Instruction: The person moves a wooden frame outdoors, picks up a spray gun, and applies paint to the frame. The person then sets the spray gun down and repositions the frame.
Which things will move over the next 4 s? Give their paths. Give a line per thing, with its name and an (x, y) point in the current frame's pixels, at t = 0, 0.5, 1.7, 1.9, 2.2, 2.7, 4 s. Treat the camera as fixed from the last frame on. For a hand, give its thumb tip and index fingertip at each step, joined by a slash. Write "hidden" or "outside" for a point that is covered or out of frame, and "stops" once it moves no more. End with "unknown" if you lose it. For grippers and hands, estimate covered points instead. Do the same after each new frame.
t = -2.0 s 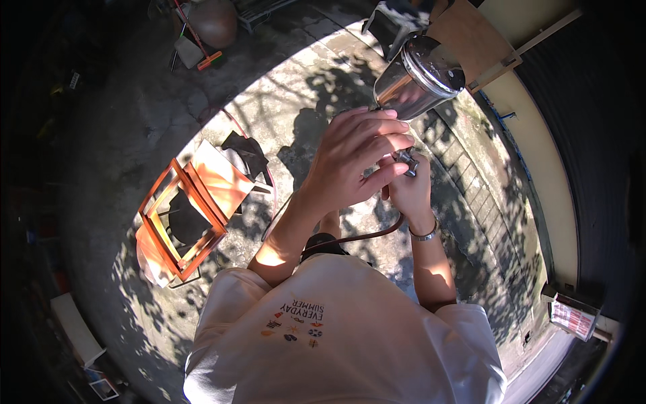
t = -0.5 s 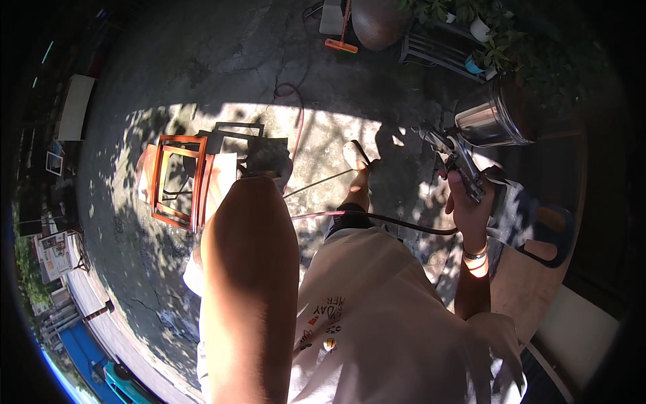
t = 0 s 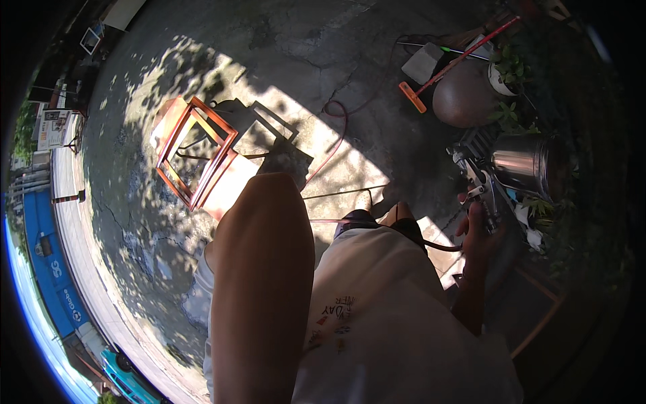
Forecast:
metal paint spray gun with cup: (497, 174) outside outside outside outside (97, 37) outside
red air hose: (338, 221) (353, 60) outside outside outside (187, 11) outside
right hand: (473, 203)/(471, 192) (424, 9)/(422, 10) outside outside outside (105, 31)/(106, 37) outside

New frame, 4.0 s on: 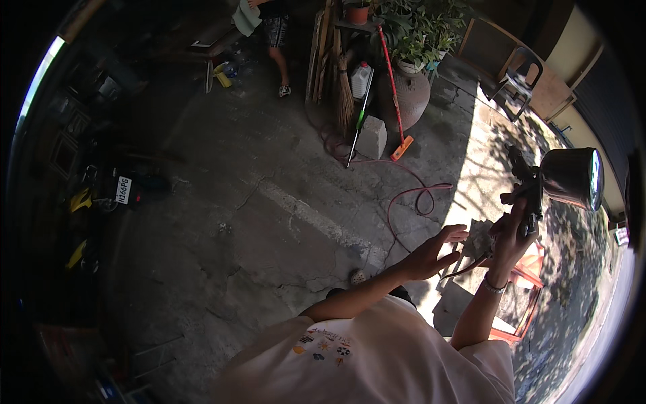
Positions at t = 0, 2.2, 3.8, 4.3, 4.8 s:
metal paint spray gun with cup: (547, 184) (345, 2) hidden hidden hidden
red air hose: (409, 217) (306, 34) (390, 168) stops
left hand: (458, 256)/(462, 229) (326, 8)/(326, 8) (304, 109)/(310, 108) (371, 163)/(365, 159) (472, 239)/(466, 242)
right hand: (523, 200)/(513, 196) (285, 70)/(285, 77) (259, 160)/(259, 168) unknown

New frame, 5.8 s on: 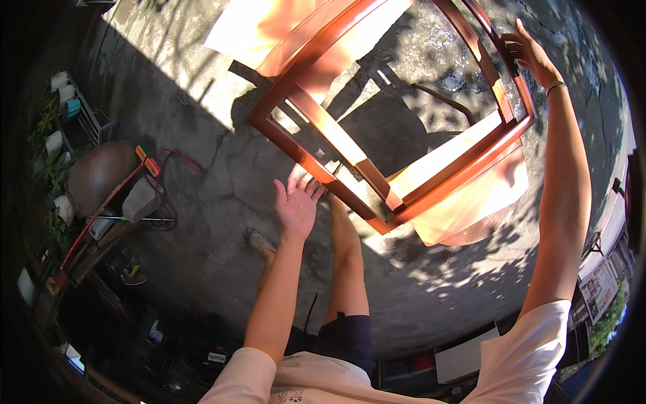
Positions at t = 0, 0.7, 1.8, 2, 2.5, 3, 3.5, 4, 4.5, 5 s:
large reddish-brown wooden frame: (394, 106) (287, 159) (183, 362) (188, 361) (178, 359) (164, 352) (150, 345) (135, 333) (118, 317) (110, 309)
left hand: (272, 179)/(302, 163) (188, 216)/(223, 189) (214, 386)/(208, 374) (224, 385)/(218, 375) (210, 385)/(205, 374) (187, 375)/(183, 365) (172, 369)/(168, 361) (153, 351)/(150, 344) (130, 333)/(128, 326) (121, 322)/(120, 316)
right hand: (515, 22)/(500, 35) (525, 6)/(500, 28) (124, 342)/(140, 339) (134, 340)/(147, 337) (136, 343)/(145, 342) (129, 339)/(136, 337) (122, 332)/(127, 331) (111, 323)/(117, 321) (97, 305)/(102, 303) (92, 298)/(97, 295)

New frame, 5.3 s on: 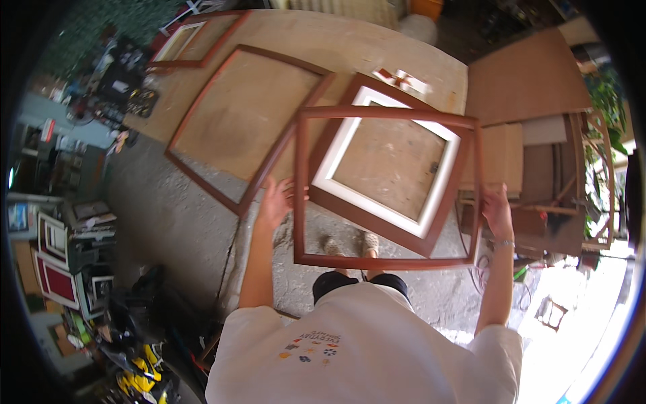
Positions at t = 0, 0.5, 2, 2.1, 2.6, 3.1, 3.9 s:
large reddish-brown wooden frame: (388, 187) (416, 210) (358, 198) (317, 188) (234, 140) (246, 91) (234, 77)
left hand: (268, 176)/(298, 178) (294, 151)/(320, 159) (217, 189)/(258, 185) (186, 204)/(221, 193) (150, 209)/(174, 193) (172, 132)/(194, 125) (174, 98)/(198, 94)
right hand: (504, 186)/(481, 191) (516, 251)/(495, 248) (505, 199)/(480, 201) (474, 155)/(447, 163) (312, 31)/(315, 58) (305, 22)/(310, 41) (286, 149)/(287, 150)

